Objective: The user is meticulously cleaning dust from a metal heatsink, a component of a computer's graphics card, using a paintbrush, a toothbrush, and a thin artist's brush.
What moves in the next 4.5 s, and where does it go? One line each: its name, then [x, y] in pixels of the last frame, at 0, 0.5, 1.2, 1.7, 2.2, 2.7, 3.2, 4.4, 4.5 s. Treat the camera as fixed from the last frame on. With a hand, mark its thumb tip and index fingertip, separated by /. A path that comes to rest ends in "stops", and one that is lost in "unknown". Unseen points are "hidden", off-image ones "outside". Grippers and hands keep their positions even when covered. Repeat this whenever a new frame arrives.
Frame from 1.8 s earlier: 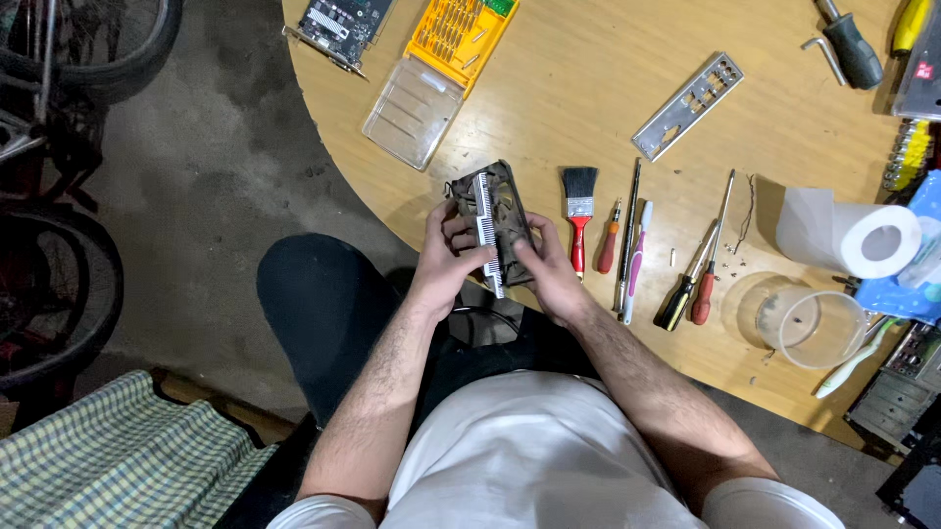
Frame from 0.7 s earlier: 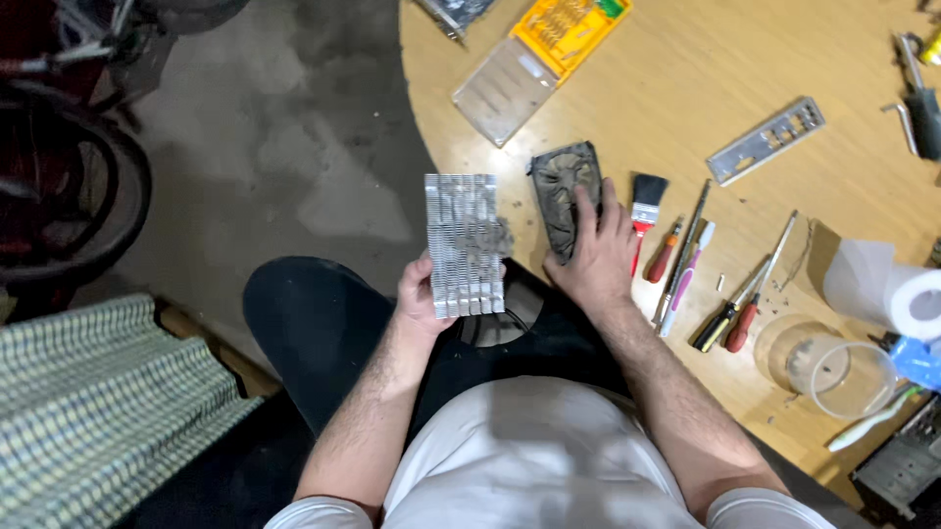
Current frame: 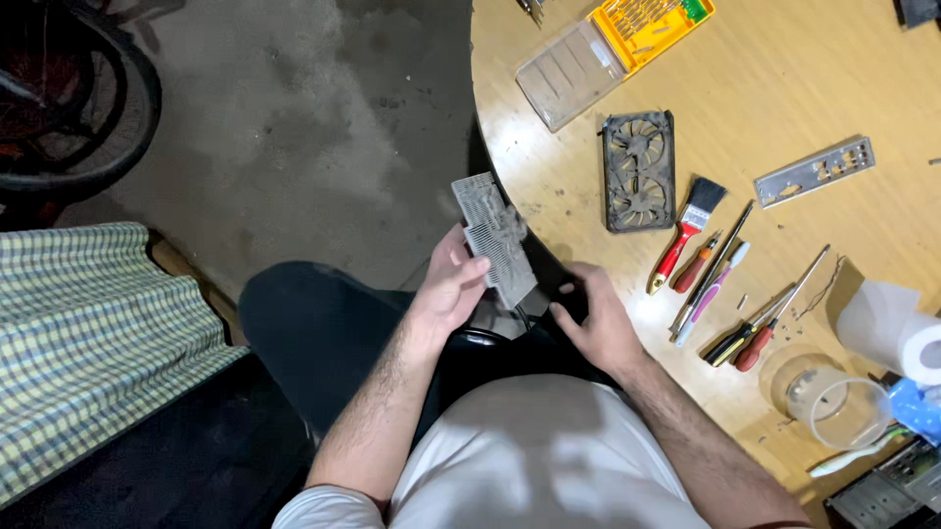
finned metal heatsink: [493, 240] [479, 241] [367, 244] [381, 229] [410, 196] [469, 230] [445, 238] [372, 205] [363, 207]
red-handled paintbrush: [687, 232] [687, 232] [687, 232] [687, 232] [687, 232] [683, 226] [727, 203] [405, 107] [389, 123]
left hand: [495, 259]/[495, 217] [468, 275]/[492, 221] [391, 280]/[383, 251] [405, 257]/[399, 229] [433, 214]/[408, 198] [468, 252]/[470, 196] [443, 276]/[462, 207] [392, 225]/[375, 189] [382, 227]/[368, 196]
right hand: [554, 305]/[566, 268] [558, 311]/[560, 285] [502, 286]/[505, 279] [491, 277]/[497, 273] [590, 289]/[587, 279] [646, 265]/[677, 276] [738, 245]/[747, 222] [403, 87]/[421, 81] [394, 94]/[411, 89]

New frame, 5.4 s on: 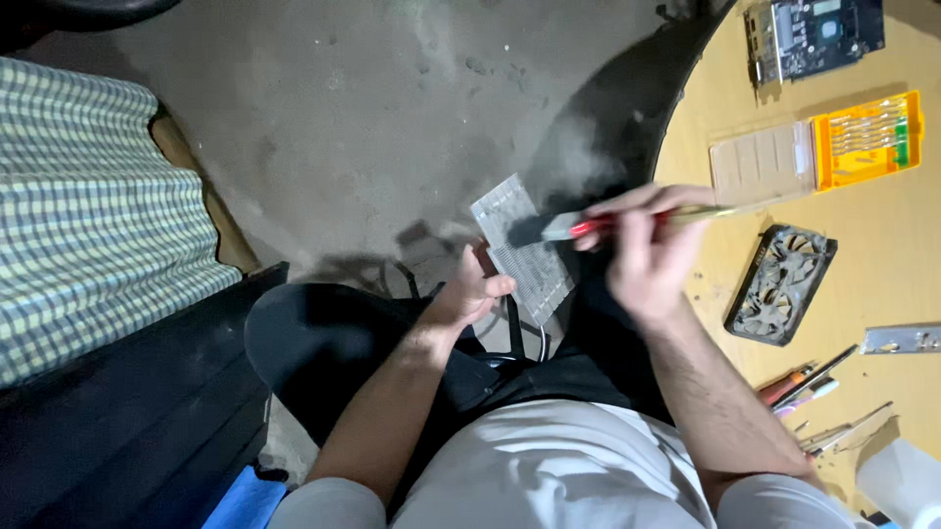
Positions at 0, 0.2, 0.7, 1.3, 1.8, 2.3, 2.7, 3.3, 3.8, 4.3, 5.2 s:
finned metal heatsink: [522, 250] [521, 248] [522, 251] [523, 256] [517, 251] [517, 255] [516, 251] [516, 241] [514, 238] [514, 237] [497, 229]
red-handled paintbrush: [606, 223] [625, 215] [611, 187] [618, 188] [606, 216] [601, 238] [631, 213] [600, 248] [605, 264] [626, 260] [608, 262]
left hand: [525, 287]/[525, 234] [526, 286]/[523, 239] [521, 284]/[524, 239] [520, 293]/[525, 252] [518, 285]/[519, 246] [519, 289]/[522, 246] [515, 290]/[513, 246] [517, 277]/[519, 224] [522, 273]/[518, 223] [518, 266]/[517, 225] [507, 257]/[498, 219]
right hand: [630, 199]/[648, 209] [603, 196]/[625, 203] [613, 171]/[625, 179] [616, 172]/[635, 178] [613, 196]/[629, 203] [616, 222]/[631, 227] [641, 197]/[659, 207] [624, 229]/[637, 232] [622, 241]/[637, 243] [646, 236]/[660, 237] [615, 232]/[628, 232]

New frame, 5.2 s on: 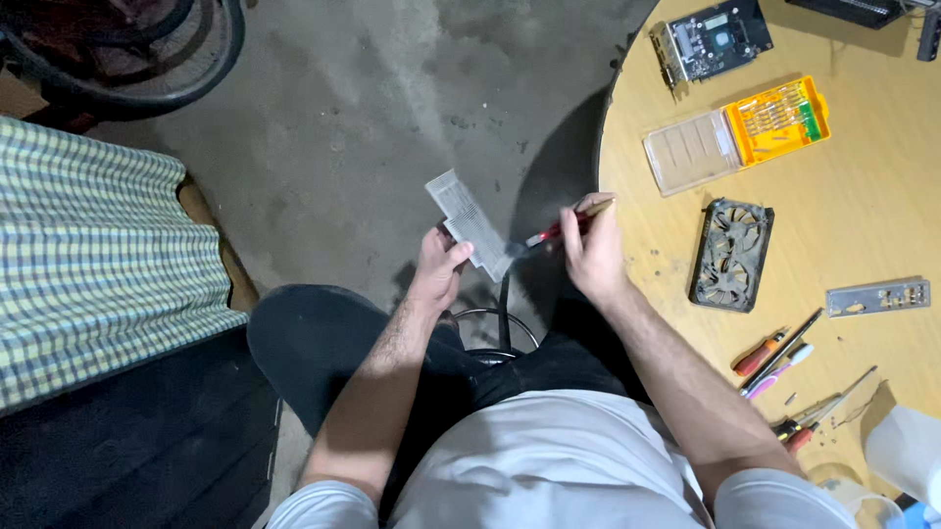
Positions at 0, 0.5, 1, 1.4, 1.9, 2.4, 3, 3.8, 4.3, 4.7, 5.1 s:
finned metal heatsink: [469, 225] [470, 227] [480, 237] [492, 246] [495, 248] [500, 252] [511, 250] [503, 251] [511, 259] stops
red-handled paintbrush: [557, 229] [558, 231] [556, 236] [586, 222] [581, 222] [583, 213] [562, 239] [580, 212] [579, 207] stops
left hand: [477, 245]/[471, 219] [477, 239]/[473, 220] [486, 257]/[485, 229] [493, 267]/[498, 239] [493, 267]/[501, 234] [504, 276]/[503, 237] [512, 276]/[510, 242] [507, 270]/[509, 241] [514, 279]/[515, 247] [516, 282]/[517, 249] [513, 275]/[515, 247]
right hand: [565, 209]/[577, 209] [561, 210]/[578, 210] [565, 215]/[575, 211] [602, 202]/[614, 205] [585, 207]/[602, 208] [597, 198]/[609, 199] [593, 214]/[601, 215] [599, 195]/[616, 197] [594, 193]/[609, 194] [598, 193]/[611, 192] [598, 187]/[611, 188]

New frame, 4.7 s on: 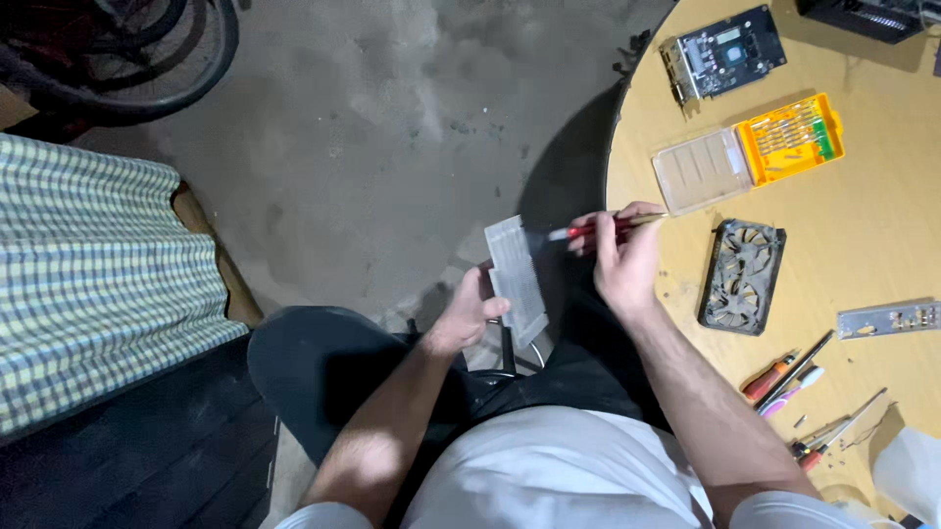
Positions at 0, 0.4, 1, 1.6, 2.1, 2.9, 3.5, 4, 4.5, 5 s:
finned metal heatsink: [515, 281] [518, 280] [529, 291] [531, 309] [527, 302] [515, 286] [511, 281] [511, 277] [500, 269] [497, 263]
red-handled paintbrush: [585, 231] [589, 223] [594, 234] [596, 239] [588, 228] [590, 239] [582, 256] [588, 270] [593, 263] [591, 287]
left hand: [521, 307]/[522, 270] [518, 298]/[519, 267] [532, 308]/[531, 275] [531, 325]/[529, 301] [522, 314]/[525, 289] [519, 305]/[523, 277] [513, 292]/[518, 268] [513, 290]/[511, 269] [503, 286]/[503, 258] [503, 283]/[498, 258]
right hand: [606, 214]/[620, 213] [606, 207]/[619, 208] [621, 213]/[638, 216] [623, 221]/[640, 224] [607, 210]/[619, 211] [606, 223]/[617, 223] [603, 239]/[614, 238] [612, 251]/[627, 251] [609, 245]/[622, 244] [613, 262]/[626, 263]

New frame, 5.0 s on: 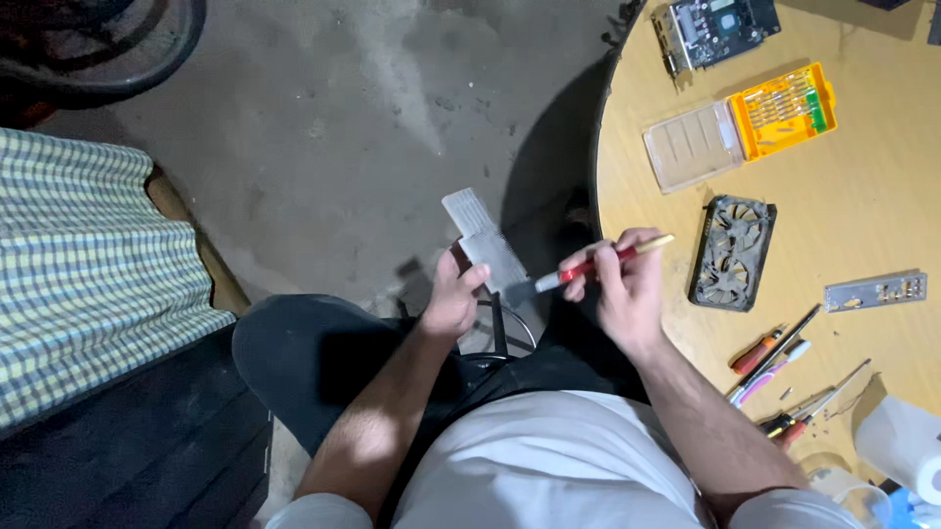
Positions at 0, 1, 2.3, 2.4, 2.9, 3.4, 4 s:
finned metal heatsink: [487, 247] [499, 256] [555, 283] [568, 285] [741, 440] [661, 375] [567, 283]
red-handled paintbrush: [582, 269] [588, 255] [655, 336] [667, 347] [715, 396] [735, 389] [714, 321]
left hand: [492, 266]/[487, 241] [503, 274]/[505, 246] [544, 287]/[551, 285] [553, 287]/[560, 289] [713, 433]/[762, 440] [635, 370]/[680, 353] [567, 325]/[567, 265]
right hand: [604, 244]/[617, 244] [604, 237]/[617, 235] [693, 338]/[683, 336] [702, 352]/[691, 349] [742, 419]/[721, 408] [767, 412]/[769, 405] [783, 344]/[758, 319]

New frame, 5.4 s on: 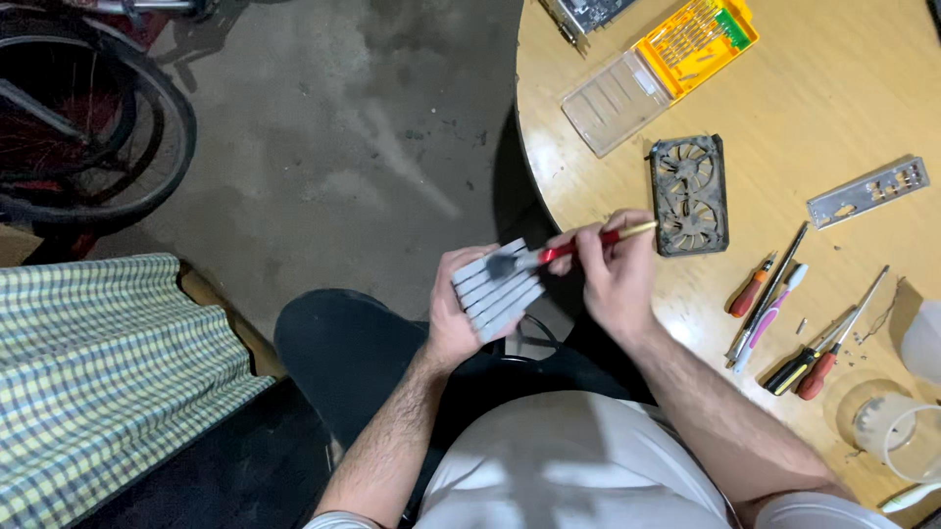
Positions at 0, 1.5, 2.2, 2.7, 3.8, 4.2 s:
finned metal heatsink: [497, 289] [479, 283] [480, 286] [502, 297] [488, 304] [488, 307]
red-handled paintbrush: [563, 250] [591, 264] [602, 276] [583, 305] [620, 295] [612, 305]
left hand: [526, 312]/[483, 255] [507, 301]/[469, 251] [512, 307]/[469, 254] [532, 332]/[487, 263] [524, 326]/[470, 278] [522, 327]/[464, 278]
right hand: [585, 229]/[608, 227] [616, 241]/[638, 241] [631, 255]/[650, 255] [613, 280]/[634, 279] [632, 293]/[645, 292] [637, 318]/[635, 313]

